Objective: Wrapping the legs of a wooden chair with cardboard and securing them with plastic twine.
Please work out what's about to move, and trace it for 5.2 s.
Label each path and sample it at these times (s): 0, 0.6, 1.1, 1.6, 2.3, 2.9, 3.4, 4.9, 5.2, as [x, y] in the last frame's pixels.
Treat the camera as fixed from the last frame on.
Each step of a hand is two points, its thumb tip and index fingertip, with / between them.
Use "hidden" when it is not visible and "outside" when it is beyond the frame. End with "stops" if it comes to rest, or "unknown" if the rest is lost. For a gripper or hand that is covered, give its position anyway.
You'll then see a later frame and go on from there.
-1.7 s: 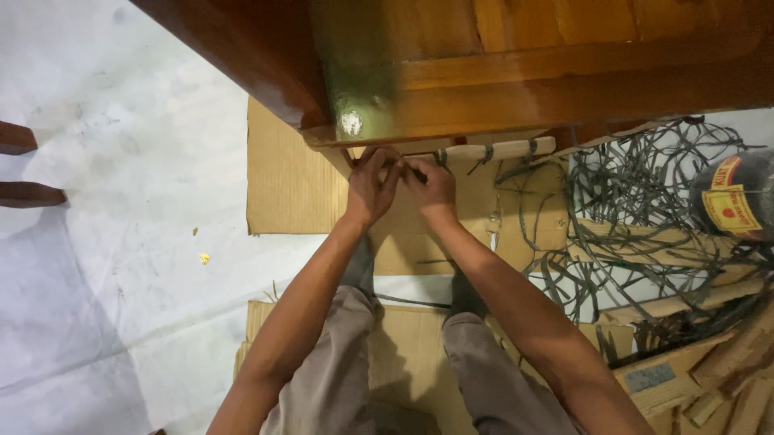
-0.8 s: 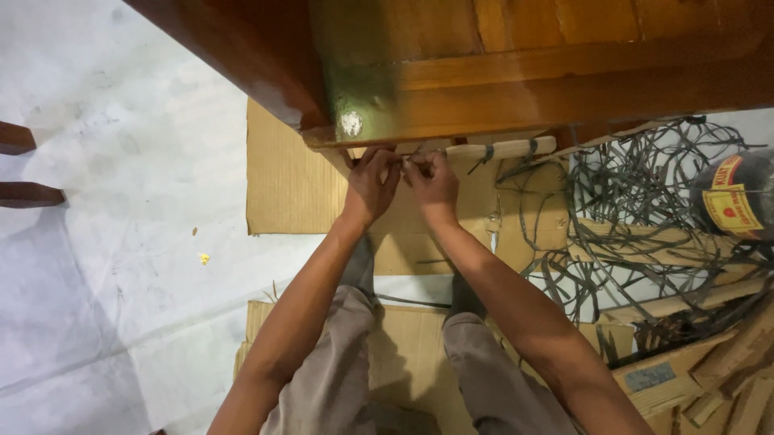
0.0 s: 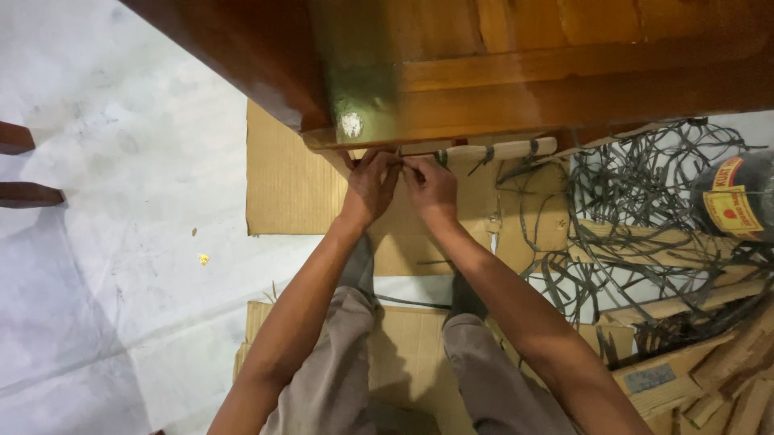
short black twine piece: [402, 163] [401, 164] [398, 163] [397, 162] [399, 166] [425, 148] stops
left hand: [394, 166]/[397, 161] [391, 163]/[393, 156] [389, 169]/[393, 160] [391, 167]/[395, 160] [387, 163]/[388, 157] [385, 165]/[387, 157] [386, 166]/[387, 154] [446, 242]/[444, 236] [499, 230]/[500, 223]
right hand: [405, 168]/[407, 158] [405, 169]/[403, 164] [404, 169]/[403, 162] [401, 168]/[404, 163] [406, 179]/[411, 178] [405, 189]/[411, 190] [409, 204]/[412, 205] [516, 289]/[512, 286] [571, 284]/[566, 283]

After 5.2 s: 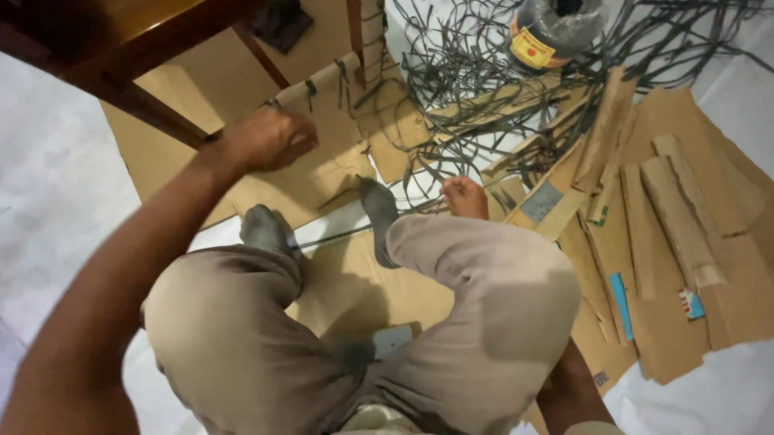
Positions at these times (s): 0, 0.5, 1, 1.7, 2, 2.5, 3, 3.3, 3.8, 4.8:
varnished wooden chair: [151, 34] [151, 34] [151, 34] [151, 34] [151, 34] [151, 34] [151, 34] [151, 34] [151, 34] outside
cardboard strip with grey patch: [548, 197] [548, 197] [564, 201] [549, 179] [517, 123] [335, 113] [238, 145] [214, 133] [201, 120] [191, 129]
left hand: [312, 147]/[315, 143] [438, 149]/[431, 143] [492, 208]/[488, 204] [480, 213]/[472, 207] [445, 174]/[442, 161] [330, 165]/[307, 118] [238, 160]/[184, 135] [223, 148]/[177, 128] [218, 125]/[180, 123] [202, 124]/[180, 104]
right hand: [446, 183]/[445, 186] [559, 161]/[558, 161] [544, 189]/[545, 186] [506, 203]/[512, 192] [474, 183]/[481, 170] [352, 193]/[344, 177] [291, 203]/[291, 196] [236, 158]/[242, 139] [234, 145]/[229, 127] [266, 57]/[292, 70]

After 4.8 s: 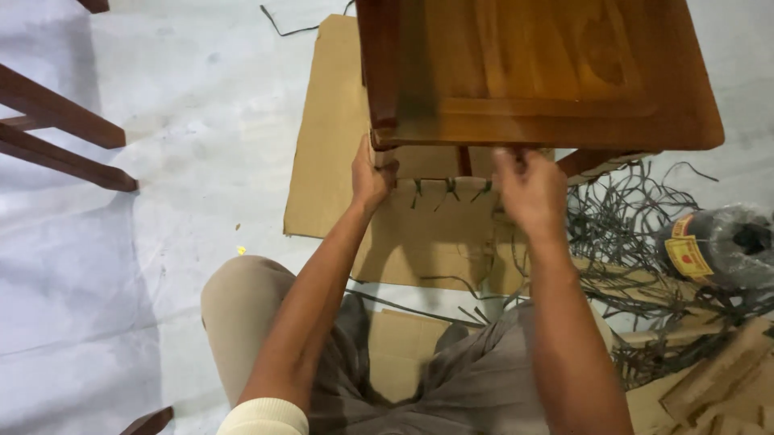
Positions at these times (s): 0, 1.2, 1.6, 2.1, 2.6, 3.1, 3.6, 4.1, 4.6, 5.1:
varnished wooden chair: [526, 85] [486, 38] [481, 21] [461, 37] [454, 43] [454, 69] stops
cardboard strip with grey patch: [381, 160] [350, 101] [379, 86] [405, 131] [412, 133] [391, 160] [359, 137] [436, 252] [438, 251] [404, 232]
large flat cardboard sheet: [423, 169] [401, 121] [415, 103] [408, 112] [397, 112] [442, 171] stops
left hand: [395, 162]/[391, 141] [365, 106]/[359, 78] [396, 92]/[383, 66] [425, 127]/[404, 110] [434, 128]/[405, 107] [419, 190]/[375, 171] [449, 252]/[442, 237] [457, 235]/[448, 221] [454, 223]/[434, 203] [454, 213]/[414, 190]
right hand: [496, 153]/[502, 167] [507, 43]/[548, 62] [542, 10]/outside [569, 15]/[562, 10] [576, 21]/[545, 47] [551, 205]/[564, 196] [563, 232]/[566, 230] [552, 234]/[554, 230] [556, 229]/[552, 227] [538, 238]/[537, 227]

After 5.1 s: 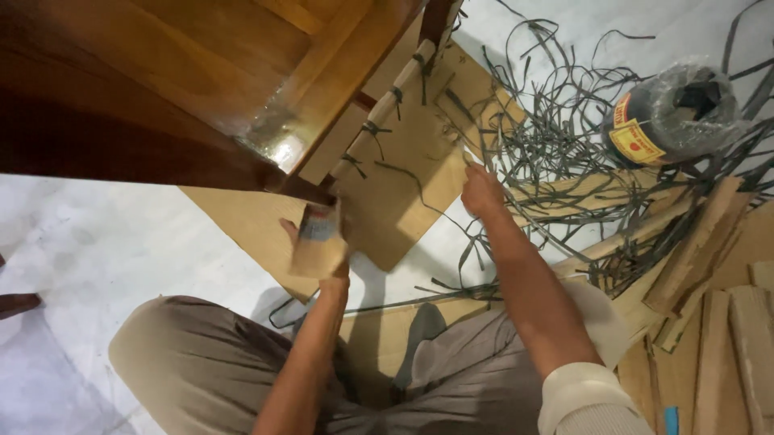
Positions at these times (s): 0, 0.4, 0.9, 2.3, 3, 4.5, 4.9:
cardboard strip with grey patch: [319, 242] [296, 206] [292, 182] [292, 199] [283, 199] [268, 216] [265, 233]
short black twine piece: [469, 163] [455, 121] [416, 153] [298, 213] [219, 238] [253, 260] [263, 271]
left hand: [344, 216]/[293, 208] [312, 202]/[283, 186] [303, 204]/[275, 171] [293, 226]/[273, 159] [248, 210]/[262, 208] [282, 236]/[281, 234] [290, 244]/[292, 238]
right hand: [468, 183]/[464, 170] [450, 137]/[458, 119] [423, 176]/[428, 176] [280, 219]/[293, 186] [275, 218]/[293, 179] [317, 265]/[320, 257] [301, 300]/[296, 289]

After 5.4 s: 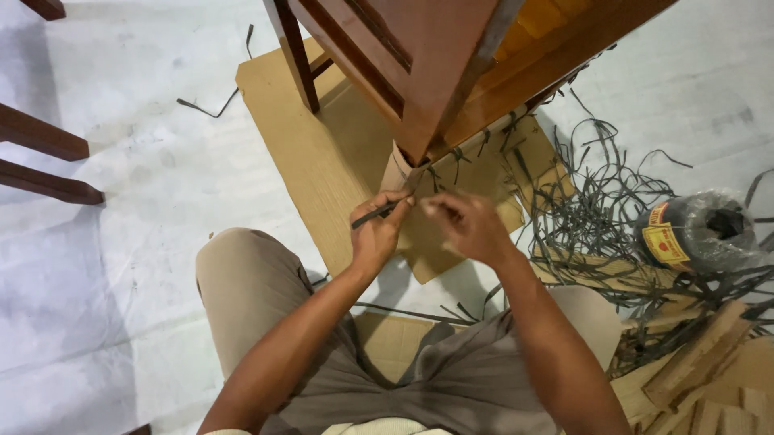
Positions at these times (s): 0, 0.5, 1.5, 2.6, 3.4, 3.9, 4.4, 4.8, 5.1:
short black twine piece: [389, 205] [403, 193] [402, 183] [407, 175] [402, 185] [406, 182] [409, 177] stops
left hand: [409, 200]/[407, 196] [408, 205]/[408, 197] [397, 207]/[397, 203] [392, 183]/[395, 185] [395, 194]/[394, 184] [393, 187]/[390, 190] [388, 167]/[380, 186] [381, 157]/[369, 171] [380, 159]/[365, 172]
right hand: [429, 211]/[426, 203] [411, 187]/[408, 188] [420, 201]/[406, 182] [409, 191]/[412, 189] [409, 197]/[412, 187] [417, 187]/[419, 184] [420, 186]/[419, 185] [424, 185]/[420, 185] [428, 179]/[426, 179]

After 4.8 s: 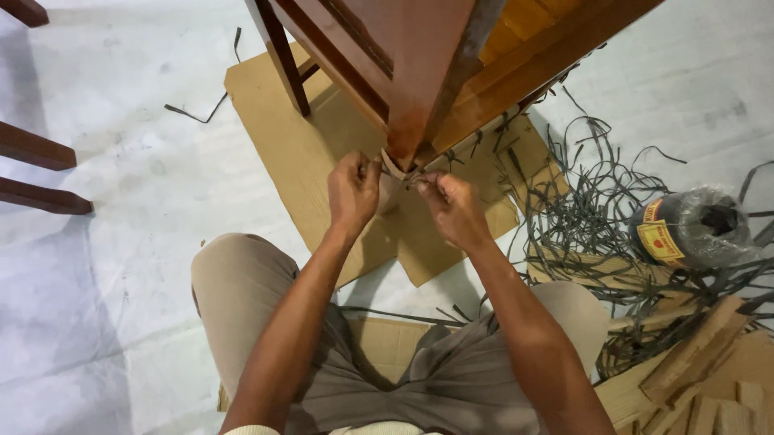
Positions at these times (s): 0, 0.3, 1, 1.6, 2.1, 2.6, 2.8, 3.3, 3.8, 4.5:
short black twine piece: [404, 179] [404, 176] [411, 186] [411, 192] [404, 194] stops
left hand: [377, 159]/[366, 173] [376, 161]/[362, 174] [403, 189]/[406, 194] [407, 196]/[412, 198] [396, 208]/[395, 196] [396, 200]/[390, 205] [392, 187]/[395, 200] stops
right hand: [421, 187]/[417, 187] [425, 181]/[423, 180] [426, 201]/[423, 192] [418, 204]/[417, 203] [414, 209]/[407, 202] [410, 208]/[405, 198] [410, 205]/[409, 196] [406, 199]/[409, 197] [410, 195]/[412, 190] [407, 207]/[407, 197]

